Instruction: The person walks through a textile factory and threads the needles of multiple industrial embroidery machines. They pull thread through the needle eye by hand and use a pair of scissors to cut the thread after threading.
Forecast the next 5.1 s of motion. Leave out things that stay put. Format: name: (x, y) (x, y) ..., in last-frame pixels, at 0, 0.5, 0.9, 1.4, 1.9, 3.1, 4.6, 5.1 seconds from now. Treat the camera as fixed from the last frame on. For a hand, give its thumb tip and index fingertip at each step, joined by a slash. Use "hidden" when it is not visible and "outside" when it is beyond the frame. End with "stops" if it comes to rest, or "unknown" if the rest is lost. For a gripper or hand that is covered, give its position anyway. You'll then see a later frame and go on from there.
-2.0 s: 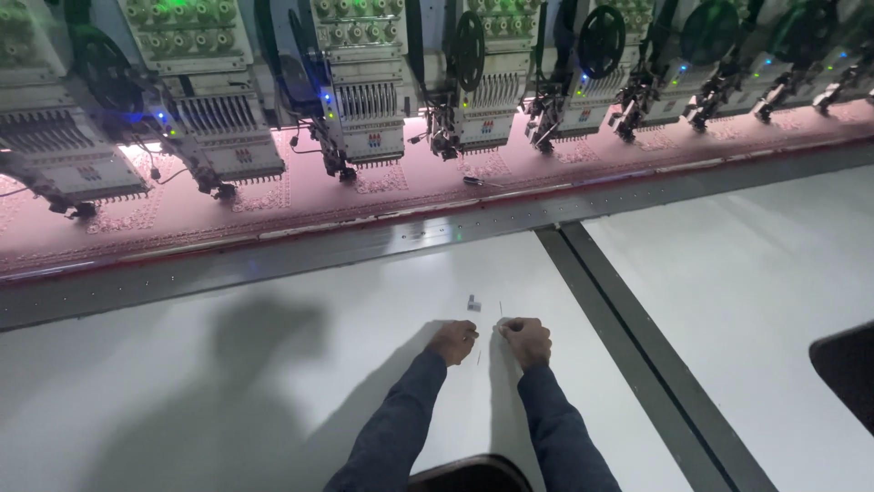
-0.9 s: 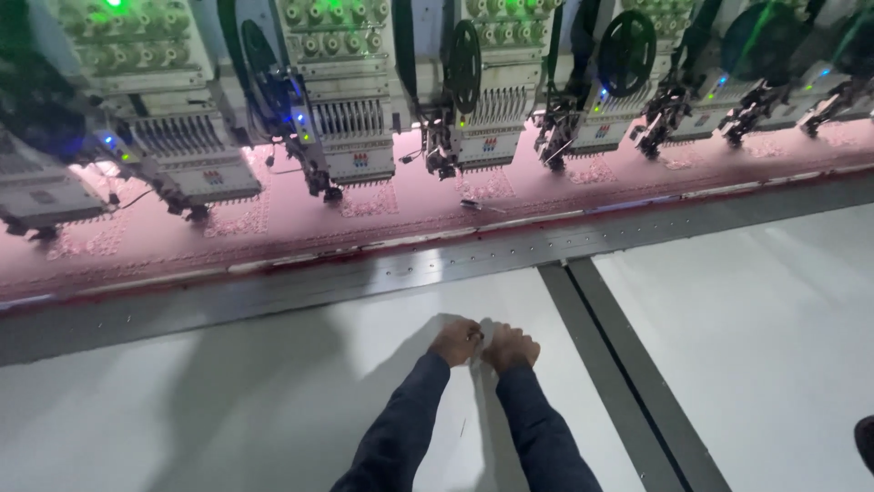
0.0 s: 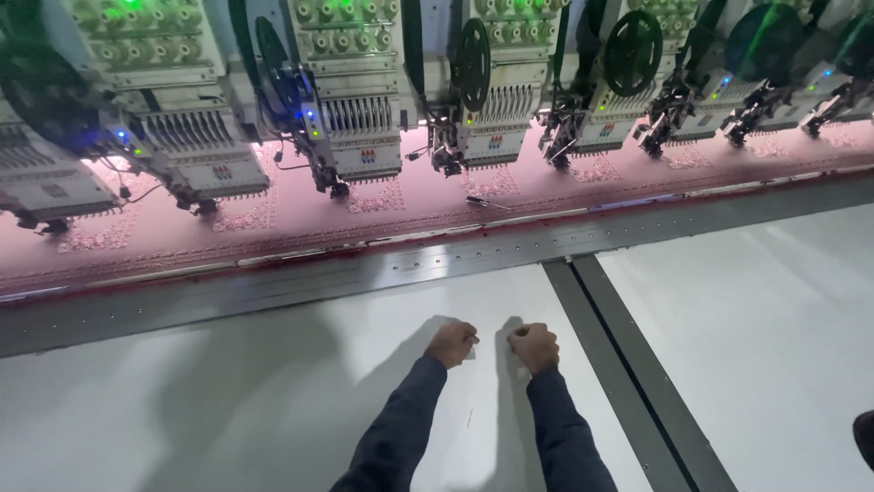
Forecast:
thin metal machine needle: hidden hidden hidden hidden (470, 287) (468, 182) (465, 177) (465, 171)
left hand: (472, 336)/(475, 330) (473, 334)/(475, 327) (478, 332)/(481, 324) (478, 326)/(481, 321) (469, 296)/(469, 291) (463, 197)/(465, 193) stops
right hand: (516, 336)/(519, 333) (518, 324)/(518, 319) (489, 317)/(507, 319) (477, 313)/(492, 319) (466, 285)/(476, 279) (468, 185)/(470, 180) (470, 181)/(471, 178) (465, 177)/(467, 175)

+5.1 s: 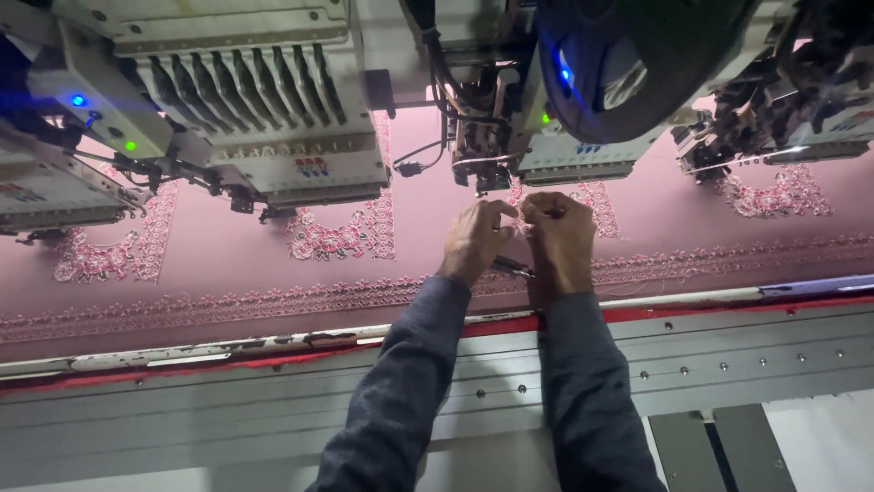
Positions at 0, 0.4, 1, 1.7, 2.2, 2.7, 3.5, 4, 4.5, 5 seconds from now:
thin metal machine needle: (520, 209) (520, 208) (517, 211) (515, 212) (516, 211) (525, 201) (522, 185) stops
left hand: (509, 234)/(516, 215) (509, 230)/(519, 214) (516, 223)/(519, 213) (513, 217)/(514, 210) (516, 216)/(511, 211) (509, 214)/(513, 203) (509, 217)/(516, 193) stops
right hand: (519, 209)/(522, 201) (522, 206)/(528, 199) (517, 206)/(522, 198) (517, 209)/(519, 200) (517, 206)/(522, 201) (532, 198)/(538, 191) (530, 186)/(535, 183) (531, 190)/(530, 189) stops

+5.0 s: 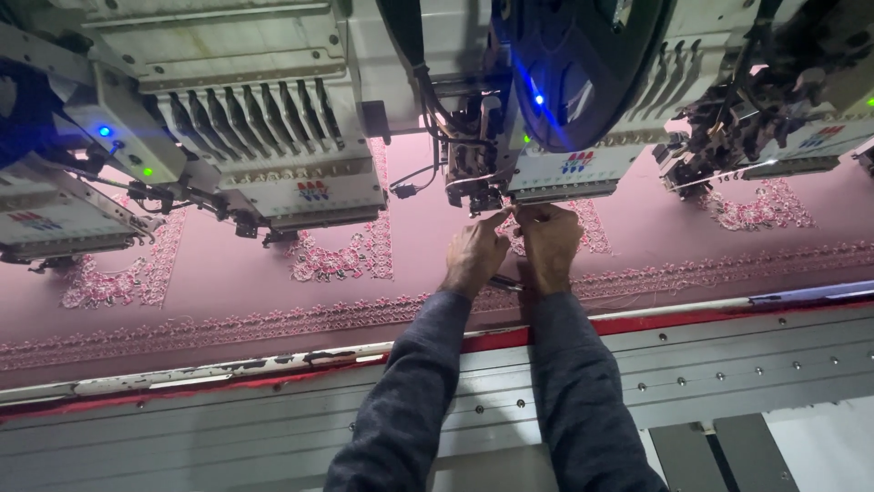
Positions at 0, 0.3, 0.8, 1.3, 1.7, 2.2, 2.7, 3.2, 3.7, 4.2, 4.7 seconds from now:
right hand: (515, 209)/(517, 211) (513, 208)/(518, 207) (520, 211)/(531, 203) stops

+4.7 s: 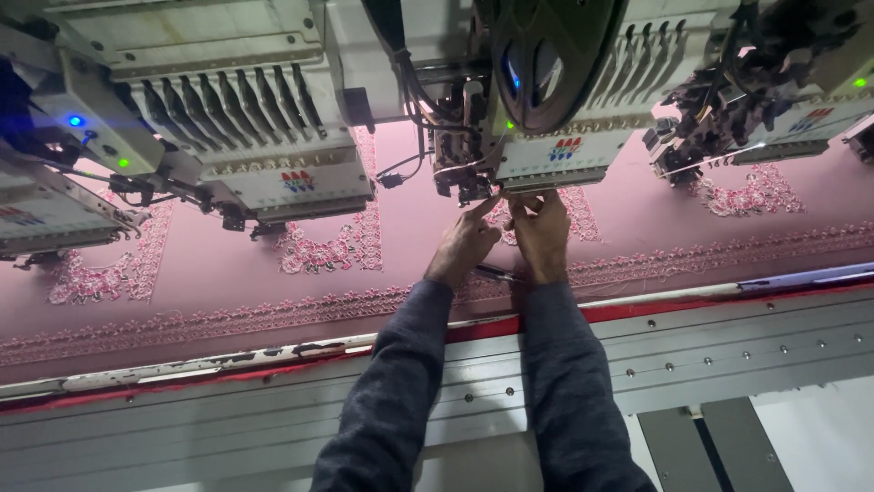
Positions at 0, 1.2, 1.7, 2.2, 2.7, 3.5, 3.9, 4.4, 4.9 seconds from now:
black-handled screwdriver: (505, 275) (505, 275) (505, 275) (505, 275) (505, 275) (505, 275) (508, 275) (504, 236) (509, 229)
left hand: (500, 234)/(501, 196) (499, 236)/(502, 196) (499, 238)/(502, 195) (481, 217)/(489, 221) (493, 223)/(482, 203) (490, 226)/(475, 202) (491, 231)/(487, 203) (490, 228)/(483, 200) (490, 223)/(484, 197)
right hand: (512, 199)/(521, 190) (514, 203)/(520, 191) (514, 202)/(521, 190) (514, 204)/(520, 190) (514, 202)/(521, 190) (498, 247)/(506, 235) (503, 295)/(495, 272) (522, 225)/(526, 227) (502, 243)/(515, 236)

